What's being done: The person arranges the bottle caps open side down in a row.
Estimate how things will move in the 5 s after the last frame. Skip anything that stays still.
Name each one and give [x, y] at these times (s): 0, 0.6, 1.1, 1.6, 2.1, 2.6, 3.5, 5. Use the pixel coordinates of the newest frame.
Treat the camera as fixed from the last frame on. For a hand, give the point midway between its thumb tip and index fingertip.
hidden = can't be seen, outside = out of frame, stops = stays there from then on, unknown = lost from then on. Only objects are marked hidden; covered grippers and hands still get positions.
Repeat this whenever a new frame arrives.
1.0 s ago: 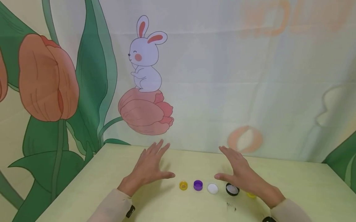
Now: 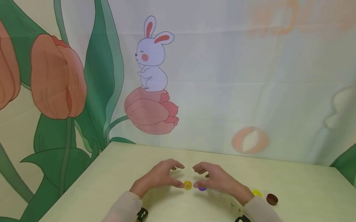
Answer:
small amber bottle cap: [188, 185] [188, 185] [188, 185] [187, 185] [188, 183] [188, 179] [188, 174] [189, 173]
left hand: [184, 171] [183, 177] [184, 179] [184, 180] [184, 179] [185, 175] [185, 171] [186, 169]
right hand: [192, 171] [191, 178] [190, 180] [188, 180] [188, 178] [188, 175] [188, 172] [191, 169]

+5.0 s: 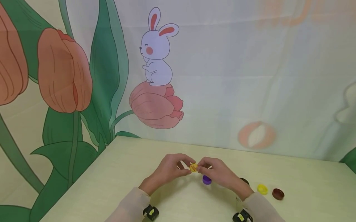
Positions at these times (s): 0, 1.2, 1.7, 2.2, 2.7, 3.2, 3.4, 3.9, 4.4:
small amber bottle cap: [194, 168] [193, 167] [191, 176] [186, 185] [184, 188] [182, 191] stops
left hand: [191, 164] [192, 164] [189, 173] [183, 180] [182, 184] [180, 186] [180, 186] [186, 181] [196, 172]
right hand: [196, 164] [193, 164] [192, 173] [188, 181] [186, 184] [185, 186] [185, 186] [189, 178] [200, 170]

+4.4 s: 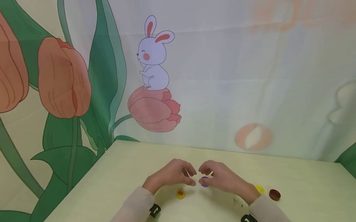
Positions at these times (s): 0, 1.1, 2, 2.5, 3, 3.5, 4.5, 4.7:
purple bottle cap: [205, 182] [205, 182] [205, 181] [204, 176] [204, 172] [204, 171] stops
left hand: [194, 174] [201, 176] [202, 176] [202, 172] [201, 168] stops
right hand: [197, 172] [205, 174] [204, 177] [203, 172] [202, 168] [203, 167] stops

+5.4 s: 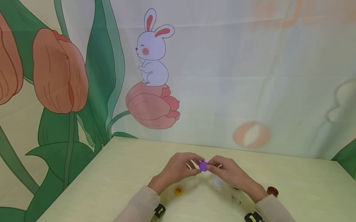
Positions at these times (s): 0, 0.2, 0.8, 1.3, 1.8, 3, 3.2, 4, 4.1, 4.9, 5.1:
purple bottle cap: [204, 166] [204, 166] [202, 170] [201, 183] [199, 190] stops
left hand: [201, 163] [201, 163] [200, 168] [198, 180] [196, 186] [210, 173] [212, 173] [212, 175] [212, 175] [211, 171] [211, 169]
right hand: [204, 163] [204, 163] [201, 167] [200, 180] [199, 187] [214, 171] [215, 172] [216, 176] [216, 177] [214, 172] [214, 171]

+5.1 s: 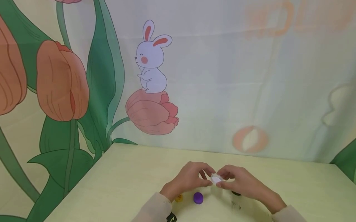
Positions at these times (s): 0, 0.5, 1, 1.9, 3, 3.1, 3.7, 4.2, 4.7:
white bottle cap: [216, 179] [215, 178] [215, 173] [216, 174] [215, 172] [215, 173] [217, 189] [218, 197] [218, 199]
left hand: [210, 173] [210, 173] [210, 171] [212, 168] [211, 170] [211, 171] [213, 186] [213, 193] [213, 194]
right hand: [213, 175] [213, 173] [216, 171] [216, 170] [213, 170] [213, 171] [214, 186] [216, 193] [216, 194]

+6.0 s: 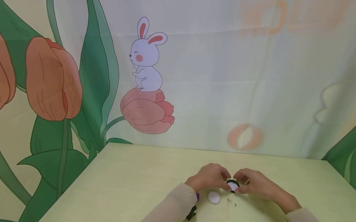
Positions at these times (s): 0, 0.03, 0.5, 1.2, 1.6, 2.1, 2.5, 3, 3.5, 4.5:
large black bottle cap with white liner: [233, 185] [233, 185] [233, 183] [224, 172] [223, 172] [223, 170] [224, 170] [224, 170] [224, 171] [230, 187]
left hand: [225, 179] [226, 179] [227, 178] [219, 167] [218, 168] [217, 167] [218, 166] [220, 166] [221, 169] [224, 182]
right hand: [230, 180] [230, 180] [229, 179] [222, 168] [222, 168] [224, 168] [225, 168] [225, 168] [223, 166] [227, 183]

